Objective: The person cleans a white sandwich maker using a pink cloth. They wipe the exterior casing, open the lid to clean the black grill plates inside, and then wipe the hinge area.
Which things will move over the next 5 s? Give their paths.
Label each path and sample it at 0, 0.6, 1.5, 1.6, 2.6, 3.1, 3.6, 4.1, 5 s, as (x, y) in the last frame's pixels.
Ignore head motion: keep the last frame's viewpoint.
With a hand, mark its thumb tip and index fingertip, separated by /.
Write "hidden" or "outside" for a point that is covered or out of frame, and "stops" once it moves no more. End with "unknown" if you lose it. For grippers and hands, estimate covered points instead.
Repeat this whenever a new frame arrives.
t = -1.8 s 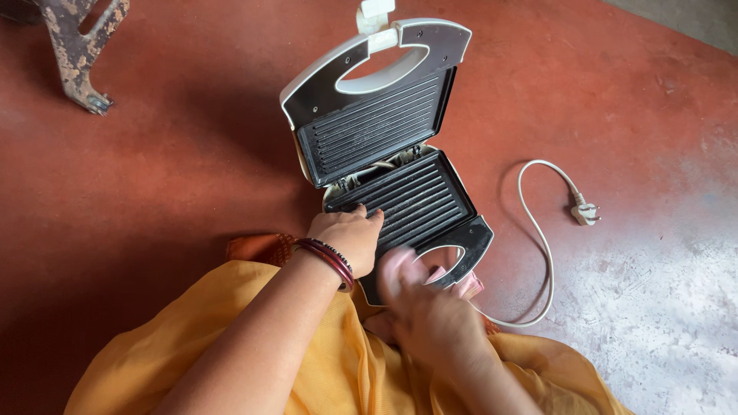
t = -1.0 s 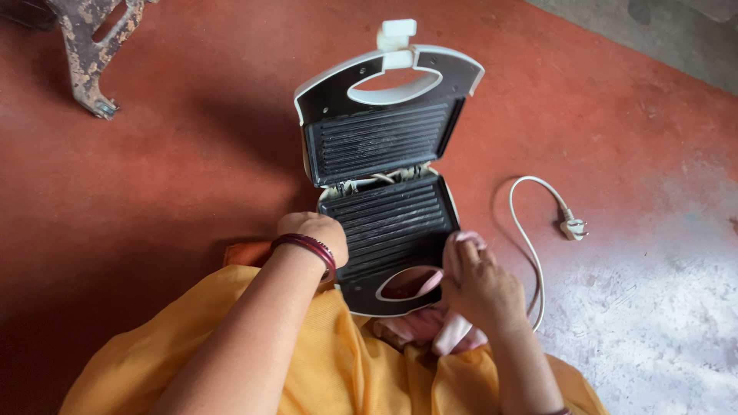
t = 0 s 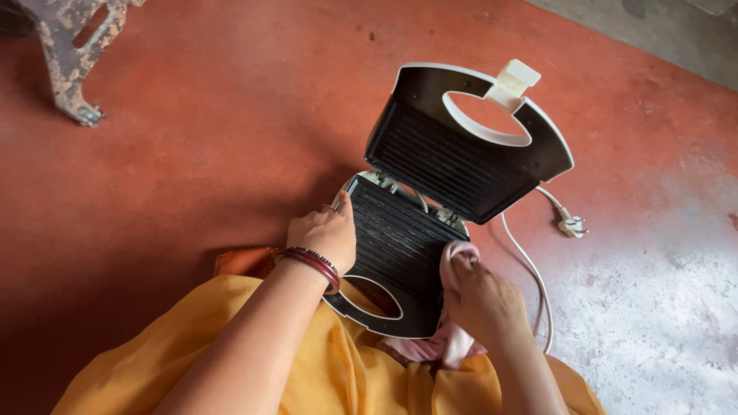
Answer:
pink cloth: (450, 317) (441, 297) (417, 268) (441, 287) (422, 270) (462, 290) (387, 253) (249, 151) (308, 208)
left hand: (335, 238)/(336, 189) (329, 259)/(329, 204) (332, 272)/(330, 212) (333, 269)/(330, 211) (377, 263)/(373, 216) (449, 285)/(468, 243) (364, 151)/(372, 140) (325, 126)/(301, 126) (381, 248)/(380, 246)
right hand: (453, 287)/(456, 261) (446, 289)/(443, 255) (432, 275)/(403, 251) (443, 266)/(433, 244) (429, 272)/(407, 245) (488, 257)/(478, 244) (460, 248)/(474, 232) (438, 262)/(490, 229) (437, 271)/(487, 236)

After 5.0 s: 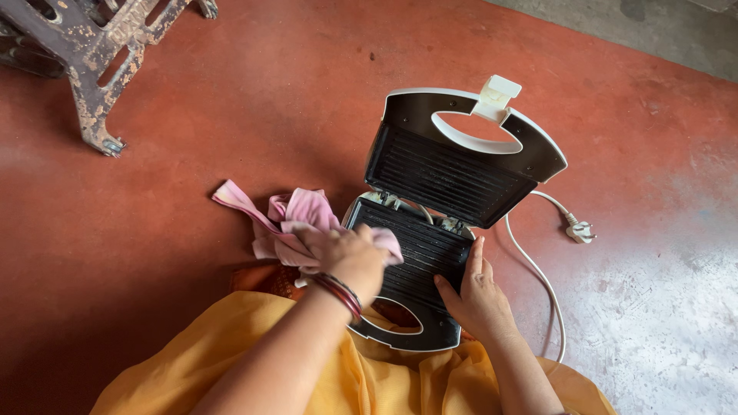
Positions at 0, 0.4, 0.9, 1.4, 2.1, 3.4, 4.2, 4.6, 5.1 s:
white sandwich maker: (428, 217) (428, 218) (429, 218) (429, 218) (431, 219) (428, 216) (444, 201) (444, 201) (447, 206)
pink cloth: (309, 225) (311, 222) (323, 234) (321, 234) (326, 236) (307, 218) (435, 250) (460, 272) (452, 272)
left hand: (381, 259)/(381, 257) (364, 243)/(368, 231) (387, 274)/(388, 257) (384, 268)/(386, 259) (390, 287)/(401, 273) (358, 257)/(339, 248) (444, 269)/(447, 262) (405, 203)/(411, 157) (401, 200)/(396, 171)
right hand: (439, 280)/(487, 242) (439, 279)/(486, 241) (439, 279)/(485, 241) (440, 279)/(485, 242) (440, 280)/(486, 243) (437, 326)/(487, 254) (465, 261)/(457, 226) (498, 250)/(497, 230) (484, 250)/(482, 222)

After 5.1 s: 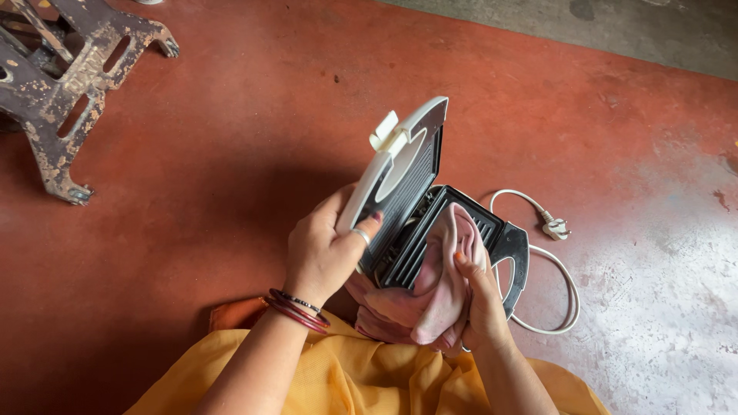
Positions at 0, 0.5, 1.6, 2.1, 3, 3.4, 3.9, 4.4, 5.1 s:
white sandwich maker: (422, 221) (432, 240) stops
pink cloth: (436, 282) (412, 305) (423, 272) (413, 327) (409, 300) (409, 277) (410, 276) (401, 275) (401, 278)
left hand: (376, 219)/(368, 189) (392, 275)/(392, 247) (372, 197)/(411, 200) stops
right hand: (464, 258)/(461, 229) (411, 327)/(400, 276) (443, 269)/(441, 234) (418, 310)/(401, 303) (430, 313)/(412, 274) (414, 293)/(404, 257) (409, 284)/(416, 242) (415, 299)/(406, 256) (406, 315)/(407, 266)

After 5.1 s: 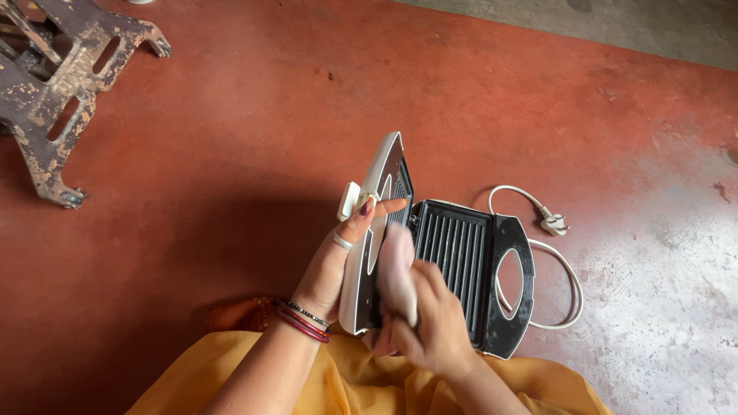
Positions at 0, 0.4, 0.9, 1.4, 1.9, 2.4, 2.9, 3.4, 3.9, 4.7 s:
right hand: (400, 320)/(401, 270) (402, 330)/(398, 301) (411, 295)/(414, 264) (403, 295)/(403, 255) (403, 313)/(396, 263) (393, 321)/(398, 266) (406, 309)/(406, 273) (407, 298)/(415, 276) (416, 279)/(403, 258) (403, 284)/(410, 246)

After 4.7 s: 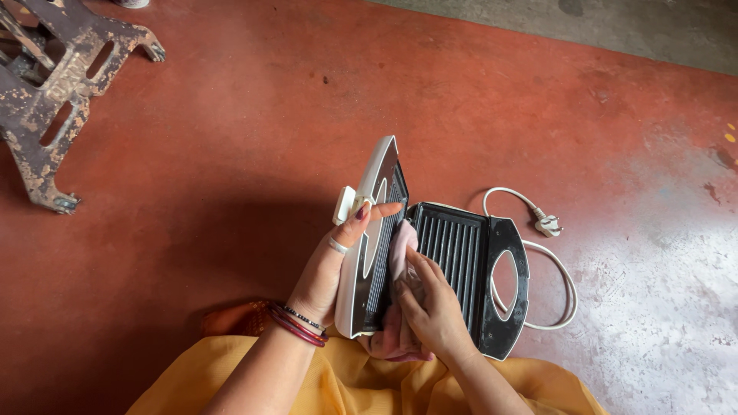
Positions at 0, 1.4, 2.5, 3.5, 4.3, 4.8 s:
pink cloth: (398, 286) (395, 278) (398, 286) (397, 335) (396, 337) (397, 292)
right hand: (400, 285)/(407, 247) (405, 301)/(406, 246) (407, 294)/(412, 242) (424, 337)/(390, 322) (424, 349)/(379, 321) (406, 291)/(401, 251)

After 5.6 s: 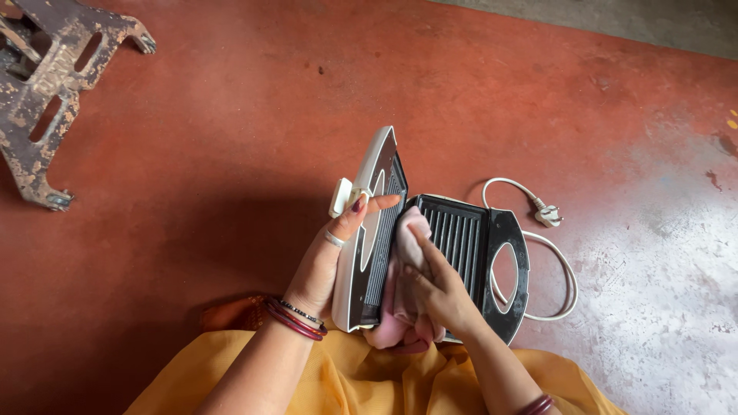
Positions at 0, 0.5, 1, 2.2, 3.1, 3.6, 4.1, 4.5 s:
white sandwich maker: (421, 243) (421, 245) (426, 242) (420, 257) (425, 257) stops
pink cloth: (402, 282) (402, 332) (404, 283) (405, 316) (407, 310) (402, 281) (409, 310) (406, 279)
left hand: (355, 204)/(398, 204) (351, 208)/(389, 236) (368, 206)/(377, 222) (370, 209)/(405, 231) (385, 221)/(408, 211) stops
right hand: (410, 271)/(412, 233) (399, 314)/(390, 309) (411, 270)/(415, 235) (428, 290)/(405, 278) (430, 292)/(405, 271) (416, 290)/(414, 226) (438, 307)/(405, 271) (416, 276)/(414, 226)

